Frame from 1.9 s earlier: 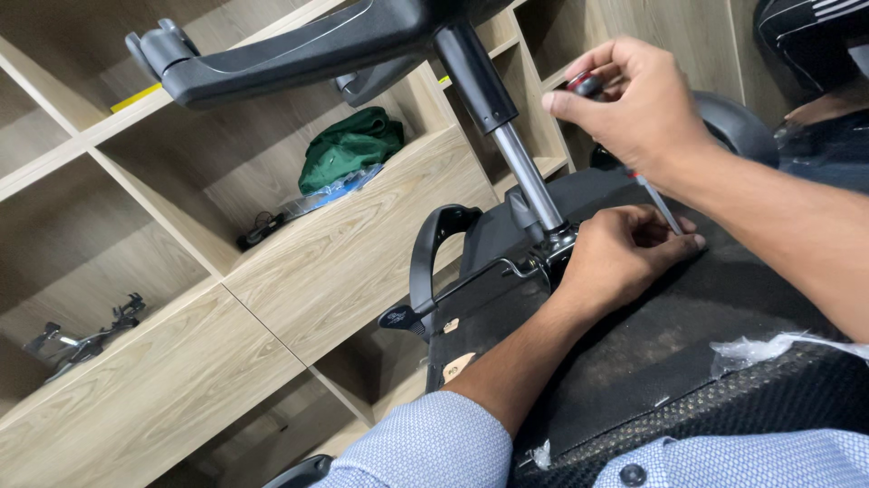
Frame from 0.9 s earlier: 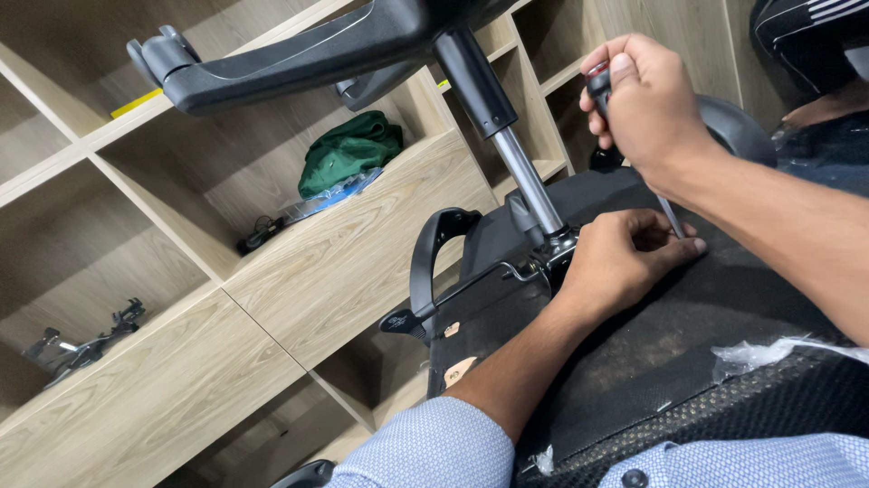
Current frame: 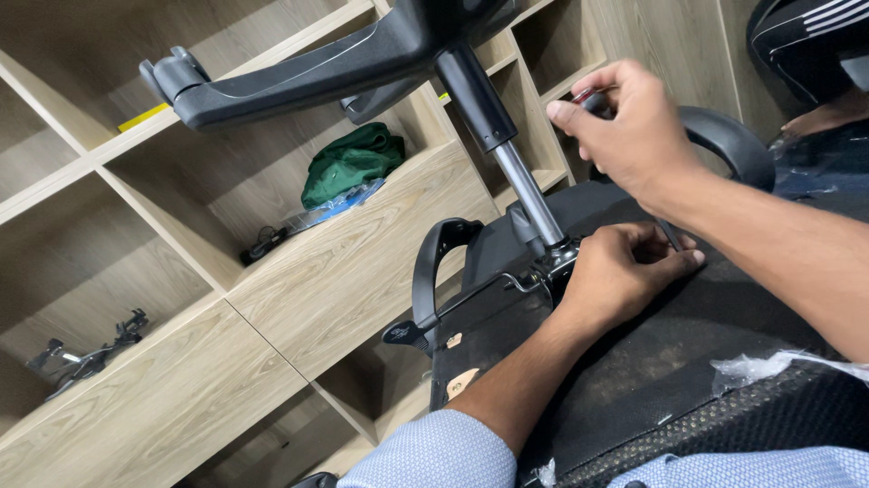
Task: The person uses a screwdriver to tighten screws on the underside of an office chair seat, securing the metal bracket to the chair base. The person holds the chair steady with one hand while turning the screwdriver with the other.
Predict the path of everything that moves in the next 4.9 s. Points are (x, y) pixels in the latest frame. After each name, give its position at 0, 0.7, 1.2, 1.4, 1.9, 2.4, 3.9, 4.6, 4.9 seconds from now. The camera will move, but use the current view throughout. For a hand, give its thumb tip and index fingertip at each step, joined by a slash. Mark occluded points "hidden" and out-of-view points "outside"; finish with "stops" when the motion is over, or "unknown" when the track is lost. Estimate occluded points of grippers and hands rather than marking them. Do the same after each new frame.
red and black screwdriver: (631, 174) (628, 177) (615, 193) (619, 183) (610, 183) (602, 192) (588, 198) (592, 203) (562, 203)
left hand: (698, 265)/(677, 265) (698, 263)/(683, 255) (698, 263)/(678, 257) (698, 265)/(672, 262) (699, 262)/(677, 257) (698, 261)/(674, 257) (668, 263)/(671, 244) (680, 262)/(679, 253) (653, 254)/(655, 250)
right hand: (556, 111)/(576, 97) (553, 109)/(560, 103) (546, 110)/(543, 124) (546, 133)/(569, 116) (562, 97)/(547, 134) (531, 122)/(531, 147) (516, 140)/(515, 161) (516, 136)/(506, 166) (467, 156)/(480, 162)

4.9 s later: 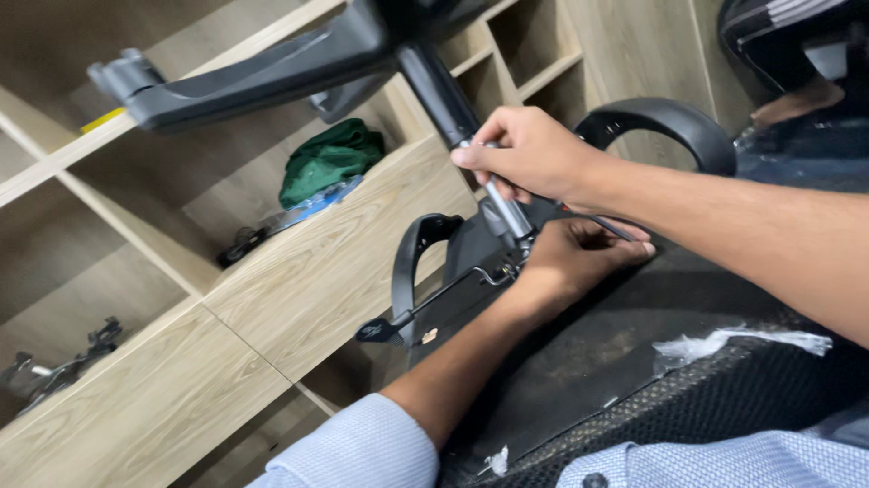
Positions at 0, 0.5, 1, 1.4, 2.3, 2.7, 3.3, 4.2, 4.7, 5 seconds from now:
red and black screwdriver: (554, 199) (504, 181) (454, 217) (432, 220) (518, 156) (636, 161) (629, 164) (637, 162) (621, 174) (641, 147)
left hand: (645, 249)/(647, 245) (586, 240)/(572, 253) (524, 276)/(516, 288) (546, 291)/(526, 259) (641, 238)/(628, 244) (703, 247)/(690, 242) (703, 240)/(690, 238) (699, 244)/(694, 239) (696, 249)/(692, 242) (707, 246)/(698, 236)
right hand: (459, 153)/(473, 159) (418, 93)/(418, 131) (367, 155)/(371, 167) (357, 192)/(362, 203) (495, 99)/(481, 120) (599, 59)/(585, 93) (589, 63)/(561, 109) (577, 81)/(582, 96) (547, 113)/(551, 123) (582, 68)/(583, 89)

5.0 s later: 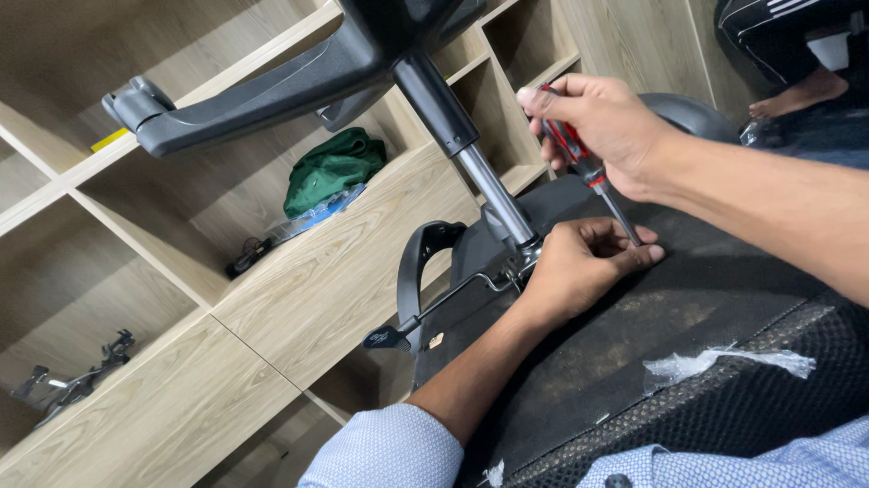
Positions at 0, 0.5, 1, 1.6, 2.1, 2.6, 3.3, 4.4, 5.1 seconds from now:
right hand: (524, 95)/(529, 112) (524, 96)/(535, 114) (527, 94)/(532, 115) (529, 89)/(531, 112) (531, 87)/(530, 102) (526, 81)/(525, 109) (528, 95)/(537, 116) (531, 110)/(539, 120) (530, 125)/(544, 116)

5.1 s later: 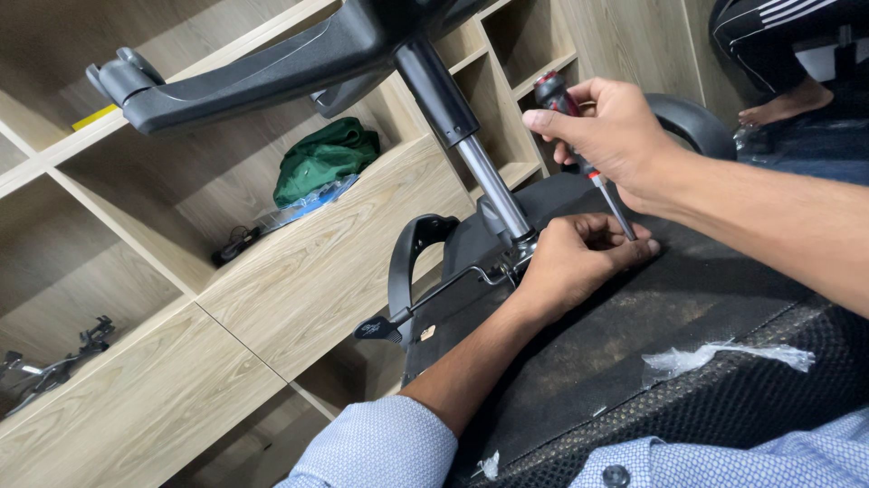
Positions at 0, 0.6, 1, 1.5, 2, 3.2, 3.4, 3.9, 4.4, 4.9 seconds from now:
right hand: (531, 118)/(545, 111) (537, 113)/(543, 117) (555, 87)/(546, 129) (541, 107)/(541, 127) (558, 90)/(547, 127) (557, 102)/(544, 143) (547, 121)/(552, 135) (554, 110)/(559, 125) (552, 97)/(561, 112) (566, 93)/(553, 119)

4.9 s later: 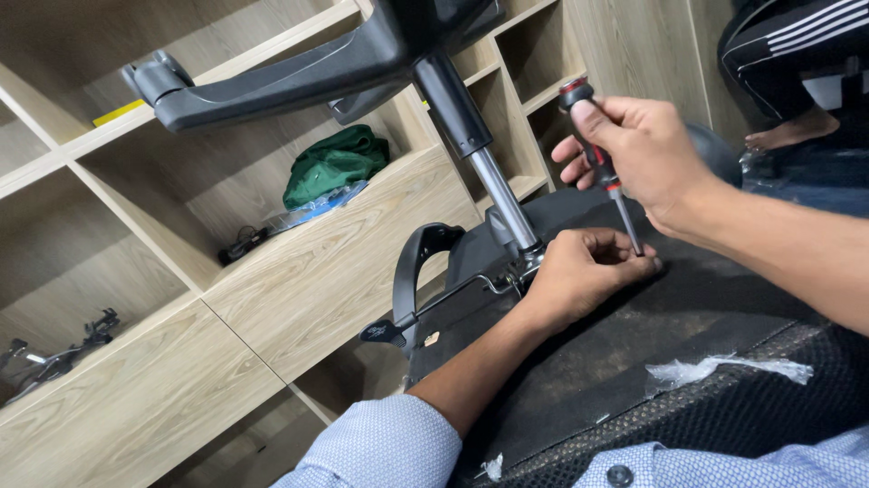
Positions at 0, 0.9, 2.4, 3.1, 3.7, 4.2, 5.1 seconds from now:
red and black screwdriver: (604, 169) (610, 167) (622, 176) (624, 175) (612, 169) stops
right hand: (579, 108)/(565, 132) (612, 89)/(585, 97) (585, 112)/(598, 80) (583, 108)/(600, 76) (582, 100)/(581, 79) (574, 101)/(571, 78) (555, 111)/(572, 81)

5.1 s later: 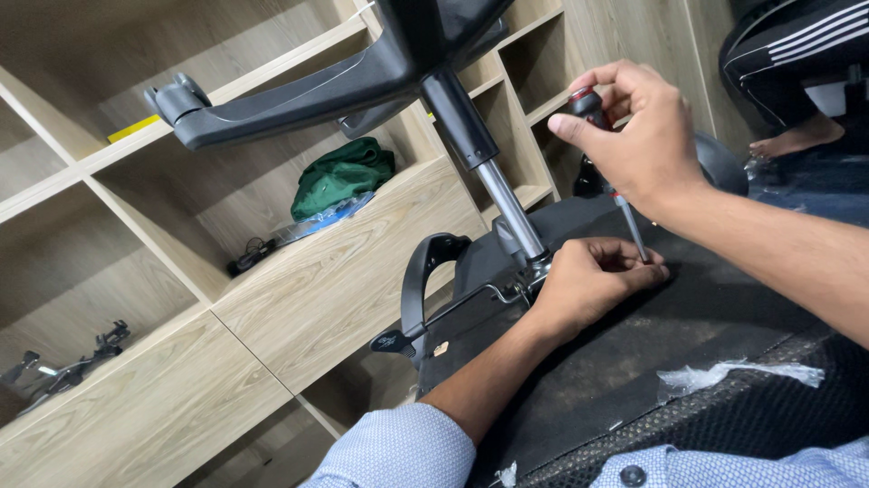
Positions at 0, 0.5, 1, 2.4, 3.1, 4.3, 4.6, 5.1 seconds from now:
left hand: (660, 277)/(653, 273) (658, 273)/(646, 275) (655, 279)/(649, 277) (648, 277)/(652, 259) (639, 276)/(649, 257) (649, 274)/(651, 259) stops
right hand: (560, 123)/(576, 94) (552, 127)/(567, 99) (566, 123)/(577, 95) (552, 129)/(566, 95) (555, 115)/(553, 86) (573, 104)/(572, 81) (553, 124)/(561, 97) (548, 129)/(561, 93)

